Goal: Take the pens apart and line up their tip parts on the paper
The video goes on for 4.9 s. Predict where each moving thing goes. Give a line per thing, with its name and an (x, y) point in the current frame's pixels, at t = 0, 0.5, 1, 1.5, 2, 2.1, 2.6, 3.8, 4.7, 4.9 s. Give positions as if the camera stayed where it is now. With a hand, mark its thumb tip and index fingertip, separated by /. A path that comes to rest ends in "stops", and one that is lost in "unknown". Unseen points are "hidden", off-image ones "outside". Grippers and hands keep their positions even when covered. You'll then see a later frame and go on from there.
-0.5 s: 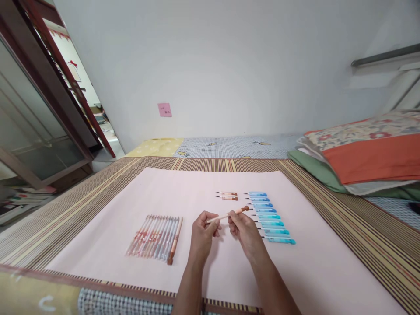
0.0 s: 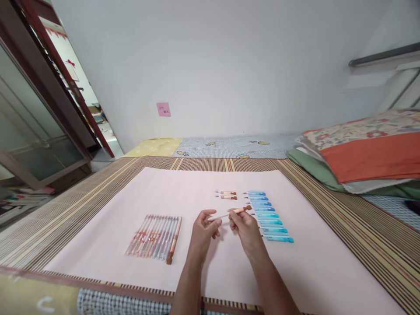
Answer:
peach pen barrel with brown end: (241, 210) (241, 210) (244, 210) (217, 221) hidden hidden hidden hidden hidden (230, 208)
thin white pen refill: (223, 216) (224, 217) (221, 214) (208, 207) (213, 208) (213, 208) (226, 215) (223, 212) (218, 219) (217, 222)
left hand: (220, 217)/(217, 216) (218, 216)/(217, 220) (213, 215)/(210, 223) (200, 208)/(206, 216) (203, 208)/(208, 221) (203, 208)/(208, 220) (216, 215)/(217, 219) (213, 212)/(220, 211) (219, 214)/(221, 219) (217, 214)/(217, 218)
right hand: (230, 210)/(228, 215) (231, 209)/(229, 212) (235, 208)/(234, 209) (212, 217)/(210, 221) (205, 223)/(204, 233) (208, 223)/(208, 236) (231, 208)/(230, 207) (232, 209)/(232, 209) (230, 216)/(228, 220) (235, 207)/(233, 210)

